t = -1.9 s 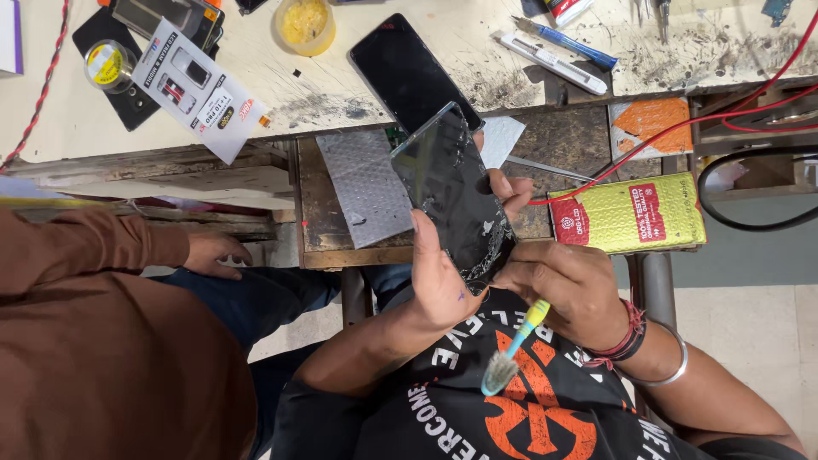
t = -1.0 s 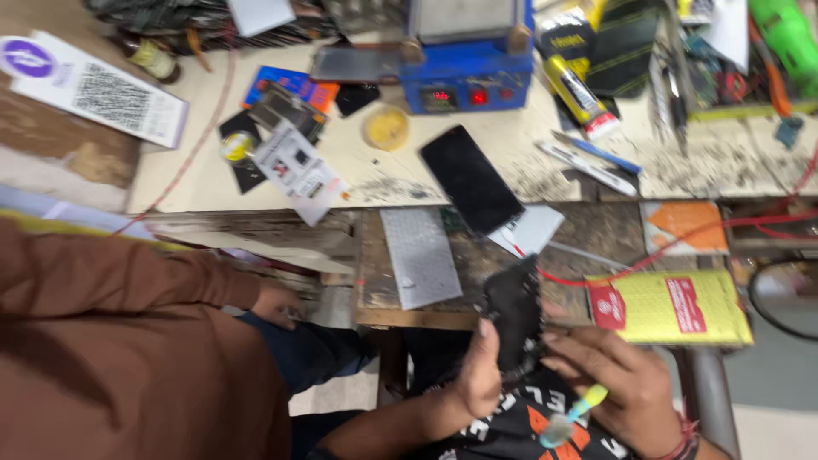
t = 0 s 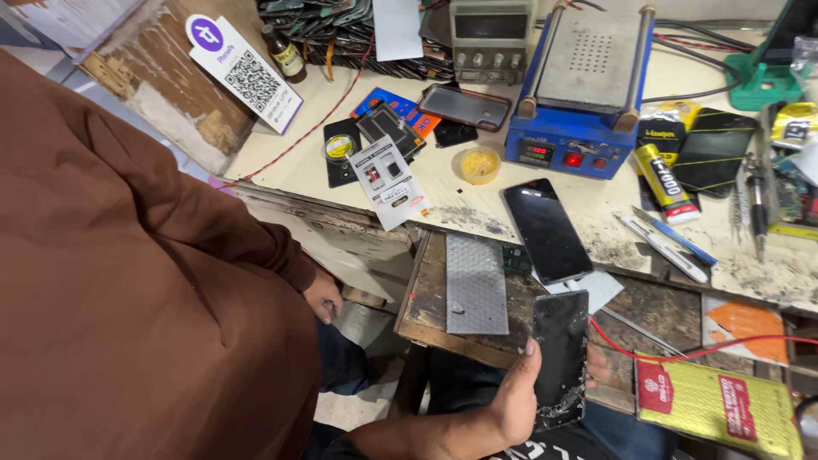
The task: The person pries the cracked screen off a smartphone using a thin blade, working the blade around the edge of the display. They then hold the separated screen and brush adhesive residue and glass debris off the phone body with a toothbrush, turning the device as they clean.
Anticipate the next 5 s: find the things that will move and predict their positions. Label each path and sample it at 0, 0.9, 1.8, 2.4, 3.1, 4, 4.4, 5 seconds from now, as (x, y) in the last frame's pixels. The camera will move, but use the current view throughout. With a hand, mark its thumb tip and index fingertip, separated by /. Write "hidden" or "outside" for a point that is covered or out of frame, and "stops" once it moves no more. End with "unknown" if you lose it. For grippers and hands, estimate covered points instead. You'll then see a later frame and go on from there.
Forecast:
cracked black smartphone: (560, 360) (606, 387) (571, 374) (546, 317) (543, 313) (561, 328) (570, 334) (541, 323)
blue and yellow toothbrush: (613, 437) (652, 420) outside outside (568, 426) outside outside outside
left hand: (524, 340)/(585, 340) (578, 384)/(631, 371) (528, 364)/(600, 373) (501, 311)/(576, 289) (492, 313)/(565, 289) (540, 365)/(565, 289) (548, 372)/(578, 301) (508, 344)/(554, 292)
right hand: (715, 434)/(731, 418) (594, 408)/(605, 393) outside outside/(700, 457) (623, 450)/(601, 414) (572, 435)/(591, 410) (604, 453)/(603, 451) (657, 435)/(652, 442)

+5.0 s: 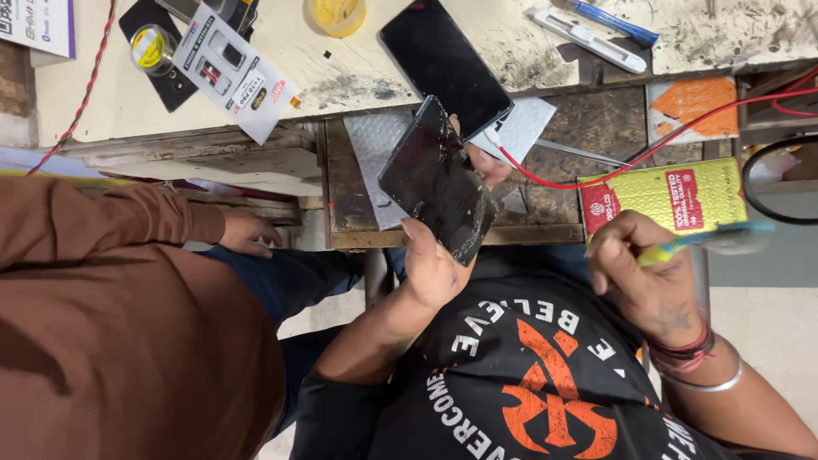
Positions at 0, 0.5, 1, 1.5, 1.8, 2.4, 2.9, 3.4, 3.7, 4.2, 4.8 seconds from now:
cracked black smartphone: (438, 180) (450, 185) (458, 189) (457, 185) (456, 182) (440, 191) (429, 190) (420, 180) (427, 182) (441, 183) (454, 186)
blue and yellow toothbrush: (690, 243) (550, 316) (570, 296) (554, 270) (626, 215) (694, 252) (697, 252) (545, 277) (536, 284) (527, 231) (573, 195)
left hand: (398, 225)/(453, 133) (429, 239)/(453, 138) (441, 242)/(455, 136) (429, 232)/(461, 140) (419, 218)/(471, 145) (388, 209)/(473, 153) (368, 198)/(458, 142) (359, 196)/(454, 142) (366, 199)/(458, 136) (390, 204)/(473, 136) (397, 191)/(482, 143)
right hand: (596, 242)/(593, 249) (503, 288)/(515, 249) (512, 264)/(511, 259) (529, 232)/(534, 230) (548, 232)/(552, 229) (629, 233)/(631, 230) (709, 269)/(709, 247) (556, 284)/(541, 262) (551, 287)/(533, 265) (539, 253)/(539, 235) (582, 219)/(584, 201)

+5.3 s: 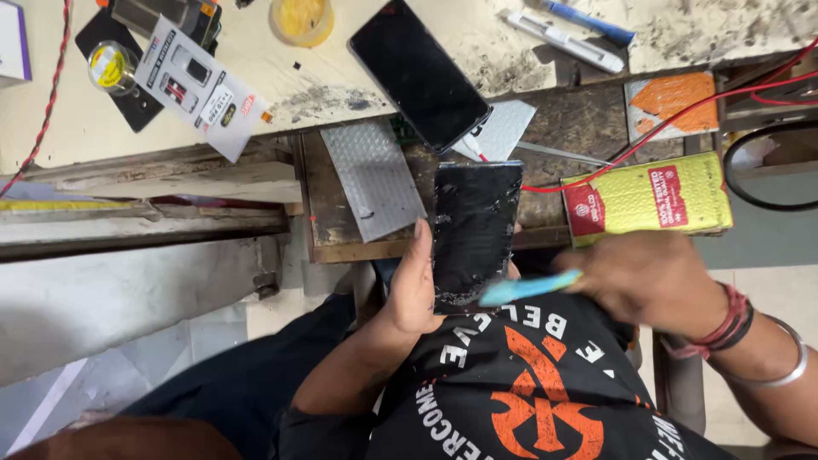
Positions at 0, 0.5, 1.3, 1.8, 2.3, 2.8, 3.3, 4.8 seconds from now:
cracked black smartphone: (474, 238) (475, 238) (475, 235) (438, 228) (490, 236) (507, 235) (493, 239) (477, 235)
blue and yellow toothbrush: (539, 285) (584, 230) (556, 220) outside (569, 218) (506, 300) (545, 230) (525, 246)
left hand: (416, 217)/(498, 230) (420, 223)/(493, 225) (429, 239)/(498, 231) (391, 231)/(464, 207) (436, 219)/(519, 229) (433, 230)/(495, 202) (413, 223)/(484, 184) (420, 219)/(486, 214)
right hand: (594, 271)/(585, 259) (607, 240)/(598, 224) (530, 246)/(535, 243) (778, 264)/(786, 258) (607, 234)/(612, 228) (559, 287)/(576, 271) (576, 236)/(584, 237) (568, 250)/(578, 236)

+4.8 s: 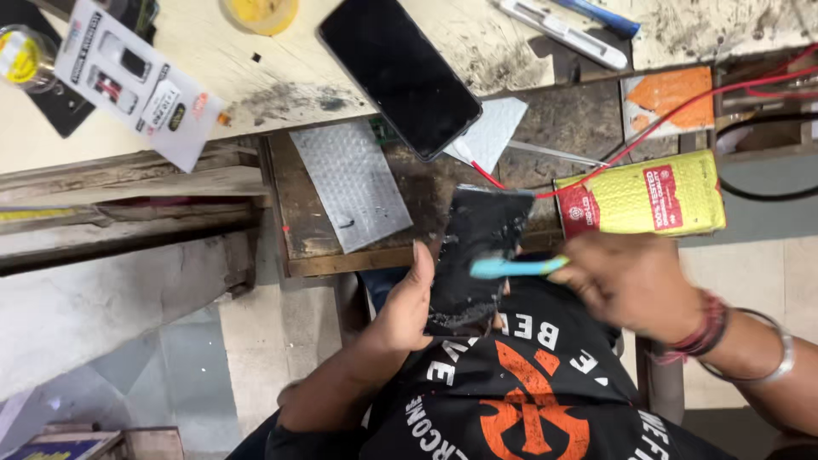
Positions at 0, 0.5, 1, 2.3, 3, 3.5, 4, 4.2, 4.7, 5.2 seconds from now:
cracked black smartphone: (477, 261) (470, 248) (467, 238) (429, 224) (417, 222) (437, 230) (435, 227) (438, 230) (444, 237) (447, 235)
blue and yellow toothbrush: (527, 267) (535, 252) (500, 303) (501, 285) (540, 259) (509, 277) (504, 301) (506, 293) (524, 269) (539, 261)
left hand: (414, 245)/(485, 235) (446, 242)/(481, 215) (439, 238)/(487, 202) (398, 239)/(478, 204) (394, 258)/(466, 201) (433, 282)/(478, 205) (436, 283)/(478, 203) (435, 275)/(476, 189) (444, 273)/(468, 242) (434, 277)/(476, 219)
right hand: (572, 272)/(582, 257) (563, 273)/(569, 264) (558, 300)/(547, 298) (530, 298)/(536, 298) (529, 295)/(534, 268) (499, 276)/(502, 248) (497, 268)/(503, 257) (498, 268)/(504, 252) (512, 261)/(507, 231) (533, 254)/(531, 237)

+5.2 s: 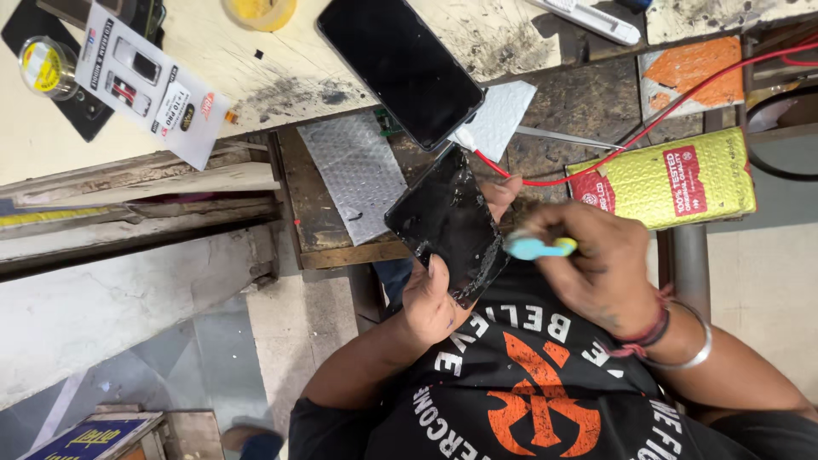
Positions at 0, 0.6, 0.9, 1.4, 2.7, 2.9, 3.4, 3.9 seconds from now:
cracked black smartphone: (447, 225) (461, 225) (456, 224) (459, 228) (483, 247) (480, 245) (476, 241) (486, 243)
blue and yellow toothbrush: (544, 249) (526, 265) (515, 292) (571, 238) (551, 251) (530, 270) (518, 285) (538, 257)
left hand: (434, 266)/(478, 208) (458, 259)/(482, 222) (445, 271)/(496, 206) (440, 255)/(478, 213) (462, 260)/(499, 217) (465, 258)/(504, 217) (461, 260)/(500, 217) (472, 256)/(510, 216)
right hand: (538, 242)/(535, 224) (503, 262)/(512, 223) (509, 243)/(514, 227) (527, 247)/(528, 228) (519, 258)/(529, 250) (548, 262)/(528, 243) (537, 267)/(529, 247) (539, 262)/(526, 244)

